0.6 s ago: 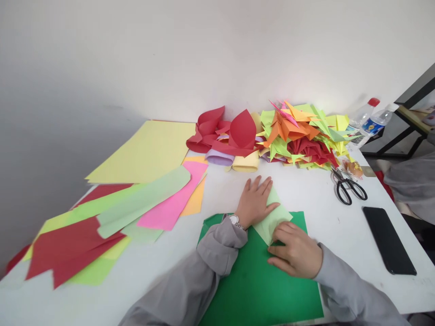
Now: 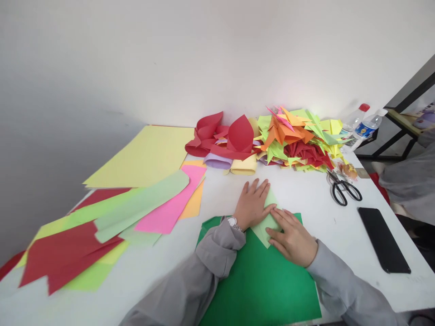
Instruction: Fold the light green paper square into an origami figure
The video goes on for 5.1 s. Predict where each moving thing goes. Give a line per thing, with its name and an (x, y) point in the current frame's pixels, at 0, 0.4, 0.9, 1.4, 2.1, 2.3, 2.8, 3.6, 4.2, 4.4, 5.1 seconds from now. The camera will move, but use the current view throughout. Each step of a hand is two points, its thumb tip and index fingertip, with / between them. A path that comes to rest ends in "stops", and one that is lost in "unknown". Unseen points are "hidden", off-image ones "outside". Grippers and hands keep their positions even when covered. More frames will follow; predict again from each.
left hand: (274, 204)/(271, 185) (275, 204)/(271, 185) (274, 203)/(269, 185) (273, 203)/(271, 192) (272, 207)/(273, 196) (272, 204)/(274, 197) (269, 201)/(268, 195) stops
right hand: (271, 240)/(267, 231) (269, 261)/(268, 256) (278, 222)/(274, 210) (275, 222)/(272, 208) (263, 215)/(269, 193) (262, 210)/(267, 189) (272, 195)/(270, 188) (270, 193)/(266, 184) (271, 191)/(267, 183) stops

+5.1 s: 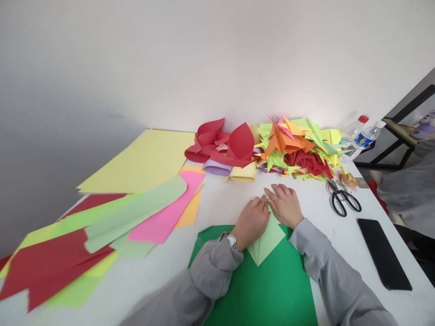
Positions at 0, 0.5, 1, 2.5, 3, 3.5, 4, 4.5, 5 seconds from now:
left hand: (270, 211)/(269, 205) (266, 214)/(268, 210) (265, 216)/(266, 210) (265, 216)/(267, 210) (264, 218)/(267, 210) (266, 218)/(268, 210) (267, 218)/(268, 211) (261, 227)/(265, 216) (252, 243)/(257, 228)
right hand: (269, 199)/(265, 189) (269, 199)/(264, 191) (267, 194)/(265, 182) (269, 203)/(271, 187) (275, 225)/(269, 213) (268, 218)/(268, 204) (264, 199)/(264, 190) stops

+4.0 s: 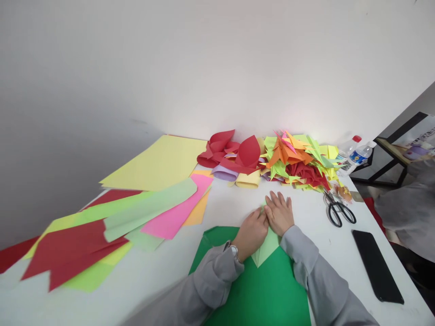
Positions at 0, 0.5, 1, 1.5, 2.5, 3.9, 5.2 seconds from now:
left hand: (267, 224)/(268, 217) (261, 232)/(265, 222) (252, 246)/(257, 232) (249, 250)/(255, 236) (254, 244)/(265, 234) (254, 258)/(266, 258) (254, 289)/(261, 276)
right hand: (266, 206)/(266, 197) (266, 206)/(266, 196) (266, 207)/(265, 196) (258, 213)/(266, 196) (261, 210)/(265, 196) stops

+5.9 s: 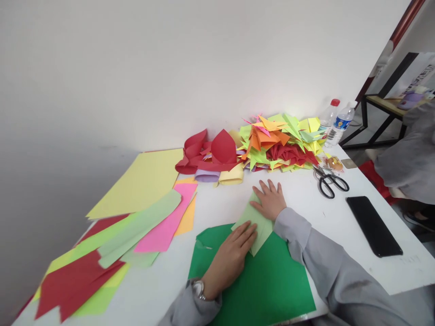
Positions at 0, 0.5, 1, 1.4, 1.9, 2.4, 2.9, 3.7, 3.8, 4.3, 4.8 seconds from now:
left hand: (239, 247)/(260, 233) (238, 269)/(259, 254) (260, 227)/(260, 215) (258, 229)/(256, 217) (258, 230)/(256, 216) (257, 232)/(253, 220) (258, 231)/(252, 219) (259, 230)/(257, 215) (261, 230)/(259, 214) stops

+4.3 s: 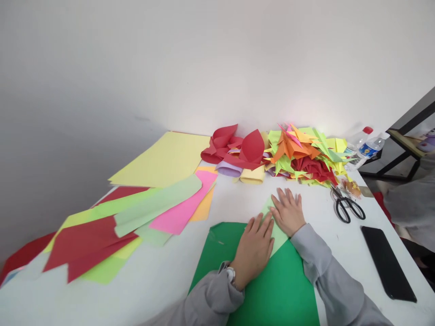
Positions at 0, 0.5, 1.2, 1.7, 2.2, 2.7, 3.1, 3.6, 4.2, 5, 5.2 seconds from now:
left hand: (274, 238)/(276, 221) (274, 238)/(275, 221) (274, 238)/(274, 223) (274, 241)/(273, 223) (269, 237)/(273, 226) (268, 258)/(272, 226) (268, 276)/(272, 226) (264, 257)/(267, 224) (269, 263)/(269, 225) (270, 264)/(268, 221) (270, 264)/(269, 220)
right hand: (272, 207)/(272, 196) (273, 206)/(272, 196) (280, 233)/(277, 224) (275, 232)/(272, 221) (278, 236)/(274, 226) (275, 241)/(273, 227) (275, 240)/(274, 227) (277, 238)/(276, 226) (274, 243)/(272, 226) (272, 248)/(276, 218) (269, 255)/(273, 220)

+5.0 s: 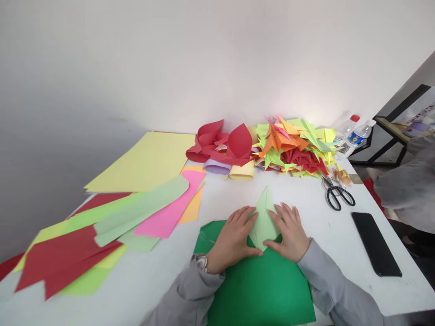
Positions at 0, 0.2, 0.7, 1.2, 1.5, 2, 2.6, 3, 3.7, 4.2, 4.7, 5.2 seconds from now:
left hand: (264, 257)/(260, 215) (264, 257)/(261, 215) (263, 257)/(262, 215) (261, 256)/(267, 226) (261, 262)/(268, 228) (279, 255)/(276, 222) (280, 254)/(276, 223) (280, 252)/(277, 224) (268, 254)/(267, 247) (263, 266)/(267, 253) (264, 266)/(271, 254) (258, 232)/(263, 225)
right hand: (266, 242)/(268, 212) (263, 248)/(265, 214) (268, 235)/(269, 209) (278, 215)/(280, 200) (280, 210)/(280, 200) (279, 216)/(275, 215) (276, 217)/(275, 210) (278, 217)/(270, 212) (278, 217)/(270, 212) (281, 213)/(275, 208) (282, 221)/(267, 217) (280, 223)/(267, 215)

